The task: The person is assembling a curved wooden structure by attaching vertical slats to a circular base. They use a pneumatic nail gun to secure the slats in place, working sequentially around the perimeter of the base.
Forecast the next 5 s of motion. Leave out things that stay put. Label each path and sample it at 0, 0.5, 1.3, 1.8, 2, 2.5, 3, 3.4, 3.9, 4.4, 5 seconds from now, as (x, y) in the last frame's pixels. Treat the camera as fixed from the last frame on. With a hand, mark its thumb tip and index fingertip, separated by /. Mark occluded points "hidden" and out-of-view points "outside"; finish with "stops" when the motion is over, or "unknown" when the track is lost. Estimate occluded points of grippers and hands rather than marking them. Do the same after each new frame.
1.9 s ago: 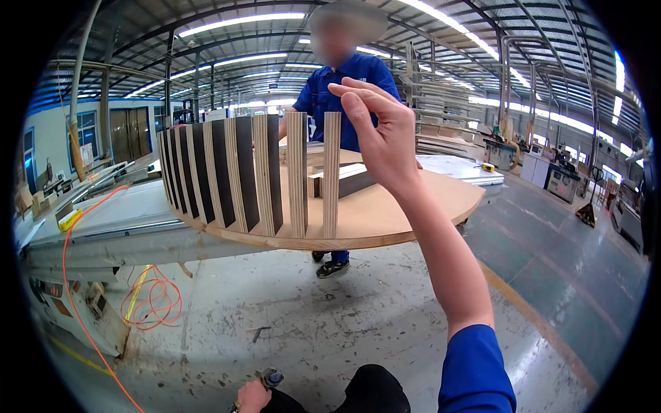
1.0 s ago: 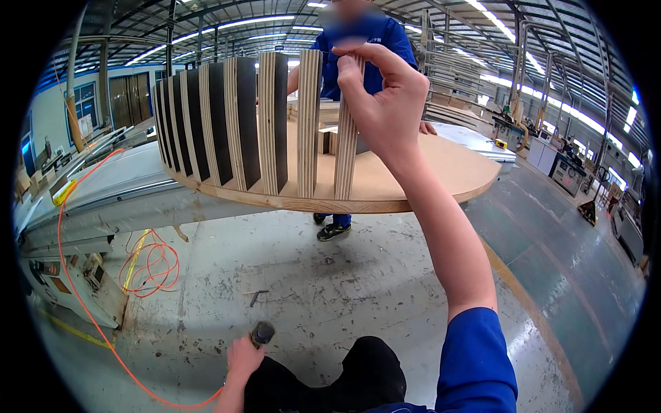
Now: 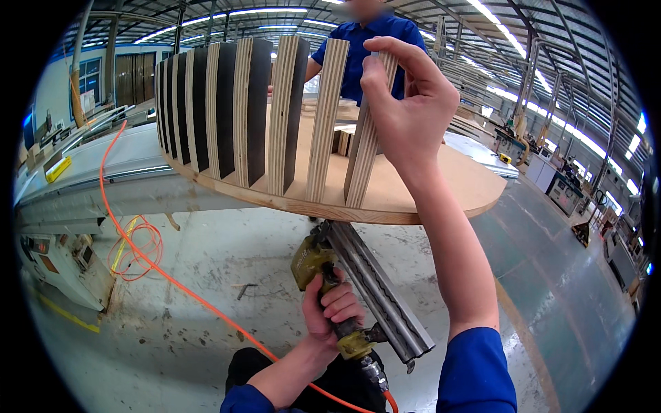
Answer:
yellow-green pneumatic nail gun: (341, 289) (352, 289) (353, 293) (352, 296) (352, 297) (355, 300) (354, 300) (355, 300) (351, 297) (217, 318) (234, 362)
left hand: (317, 273)/(335, 271) (328, 274)/(346, 273) (331, 278)/(352, 277) (331, 283)/(350, 283) (330, 285)/(349, 285) (331, 287)/(351, 290) (332, 289)/(351, 290) (333, 288)/(352, 288) (330, 288)/(346, 289) (197, 318)/(217, 313) (244, 363)/(236, 367)
right hand: (370, 63)/(370, 49) (370, 62)/(368, 45) (371, 63)/(371, 49) (374, 63)/(372, 49) (370, 62)/(369, 50) (372, 61)/(370, 46) (371, 62)/(371, 50) (373, 59)/(369, 42) (366, 65)/(368, 50) (344, 221)/(355, 183) (369, 189)/(368, 184)

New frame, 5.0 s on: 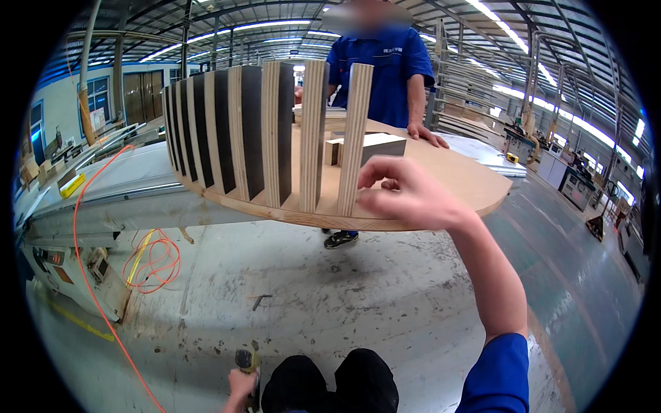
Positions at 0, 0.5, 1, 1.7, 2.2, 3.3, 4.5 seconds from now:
black-faced plywood slat: (375, 149) (372, 155) (400, 136) (421, 140) (430, 136) (401, 145) (391, 145)
left hand: (258, 370)/(250, 375) (276, 392)/(269, 395) (278, 388)/(273, 390) (262, 306)/(262, 301) (402, 256)/(415, 207) (420, 103)/(404, 68) (400, 126)/(396, 68)
right hand: (365, 198)/(367, 193) (381, 163)/(351, 141) (406, 133)/(418, 114) (414, 162)/(414, 156) (425, 160)/(428, 154) (389, 169)/(402, 169) (380, 215)/(392, 207)

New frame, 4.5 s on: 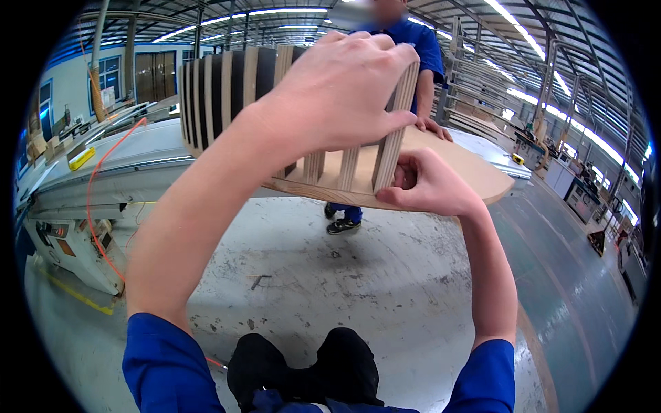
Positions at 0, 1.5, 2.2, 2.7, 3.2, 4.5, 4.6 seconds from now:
left hand: (403, 110)/(403, 58) (402, 111)/(407, 55) (400, 115)/(408, 57) (407, 148)/(403, 80) (407, 156)/(401, 87) (405, 113)/(419, 48) (404, 111)/(422, 37)
right hand: (380, 194)/(393, 189) (384, 197)/(389, 190) (378, 196)/(390, 191) (385, 197)/(392, 192) (384, 199)/(392, 191) (447, 75)/(431, 90) (438, 53)/(427, 45)

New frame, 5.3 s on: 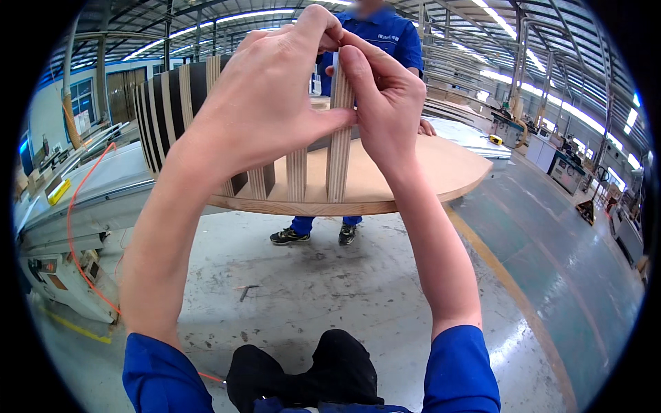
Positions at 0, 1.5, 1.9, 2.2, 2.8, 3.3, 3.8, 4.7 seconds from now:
yellow-green pneumatic nail gun: hidden hidden hidden hidden (256, 393) (252, 390) (226, 315) (274, 321)
black-faced plywood slat: (340, 128) (339, 128) (340, 131) (336, 127) (400, 116) (364, 130) (339, 127) (339, 128)
left hand: (338, 105)/(339, 35) (322, 204)/(317, 199) (321, 204)/(318, 199) (246, 254)/(247, 250) (255, 394)/(251, 391) (285, 392)/(279, 390) (230, 316)/(230, 320) (305, 342)/(298, 323)
right hand: (346, 49)/(338, 30) (345, 51)/(336, 37) (347, 51)/(337, 39) (338, 72)/(329, 60) (387, 66)/(392, 38) (376, 56)/(364, 44) (347, 52)/(337, 42) (343, 51)/(334, 45)

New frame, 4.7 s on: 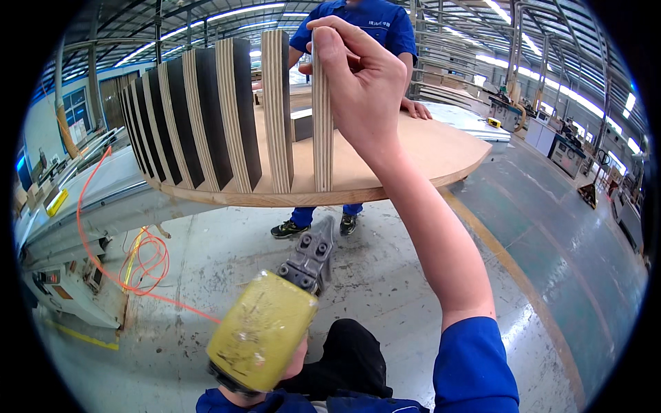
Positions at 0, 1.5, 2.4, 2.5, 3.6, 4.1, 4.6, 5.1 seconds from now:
yellow-green pneumatic nail gun: (271, 318) (278, 301) (313, 282) (314, 282) (339, 282) stops
left hand: (303, 338)/(295, 319) (297, 306)/(299, 292) (291, 280)/(307, 269) (292, 275)/(309, 266) (317, 261)/(327, 272) (316, 266)/(328, 269) (316, 265)/(328, 276) (315, 268)/(325, 281)

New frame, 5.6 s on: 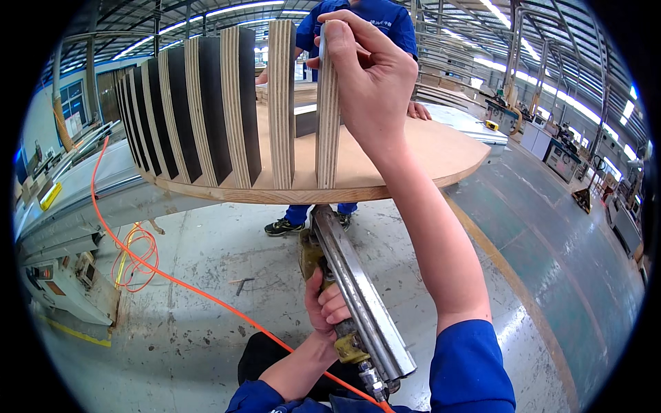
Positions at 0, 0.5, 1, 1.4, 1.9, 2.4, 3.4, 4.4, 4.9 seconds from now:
yellow-green pneumatic nail gun: (339, 289) (338, 293) (285, 306) (182, 302) (252, 359) (249, 360) (242, 365) stops
left hand: (317, 270)/(330, 280) (316, 269)/(318, 304) (259, 281)/(273, 275) (170, 302)/(183, 294) (266, 369)/(259, 371) (277, 377)/(272, 378) (225, 252)/(215, 239) (313, 346)/(308, 346) (285, 394)/(283, 385)
right hand: (332, 24)/(322, 19) (332, 22)/(319, 14) (346, 29)/(345, 17) (322, 192)/(338, 168) (324, 187)/(341, 164) (346, 121)/(340, 110) (339, 126)/(358, 106) unknown

